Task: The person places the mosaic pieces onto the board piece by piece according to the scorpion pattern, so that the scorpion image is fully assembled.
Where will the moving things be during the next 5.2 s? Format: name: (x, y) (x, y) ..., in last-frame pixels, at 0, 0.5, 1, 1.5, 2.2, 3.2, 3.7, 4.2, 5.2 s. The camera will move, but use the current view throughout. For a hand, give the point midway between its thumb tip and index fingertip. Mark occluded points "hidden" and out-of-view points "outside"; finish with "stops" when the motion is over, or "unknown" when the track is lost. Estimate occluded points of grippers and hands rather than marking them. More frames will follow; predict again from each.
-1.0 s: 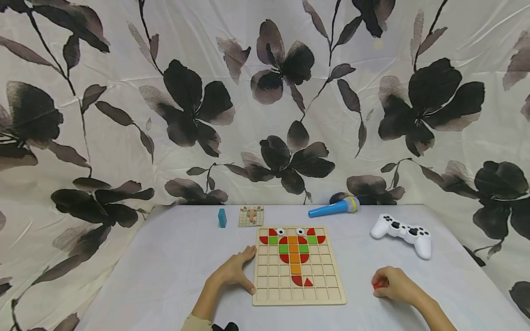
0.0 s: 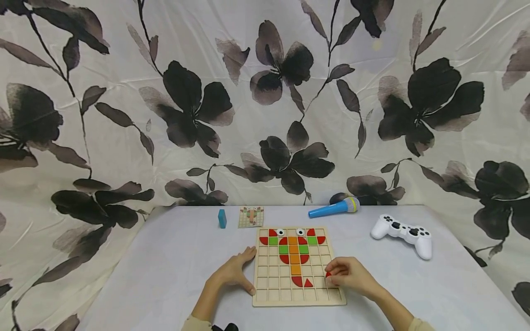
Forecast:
red triangular mosaic piece: (329, 274) (313, 276) (312, 253) (317, 241) (318, 243) (310, 292) stops
right hand: (317, 274) (301, 271) (305, 250) (311, 241) (311, 245) (302, 288) (301, 295) stops

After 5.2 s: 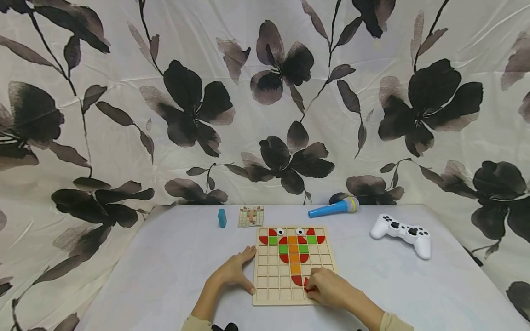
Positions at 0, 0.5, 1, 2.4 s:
right hand: (299, 293) (299, 293) (306, 282) unknown

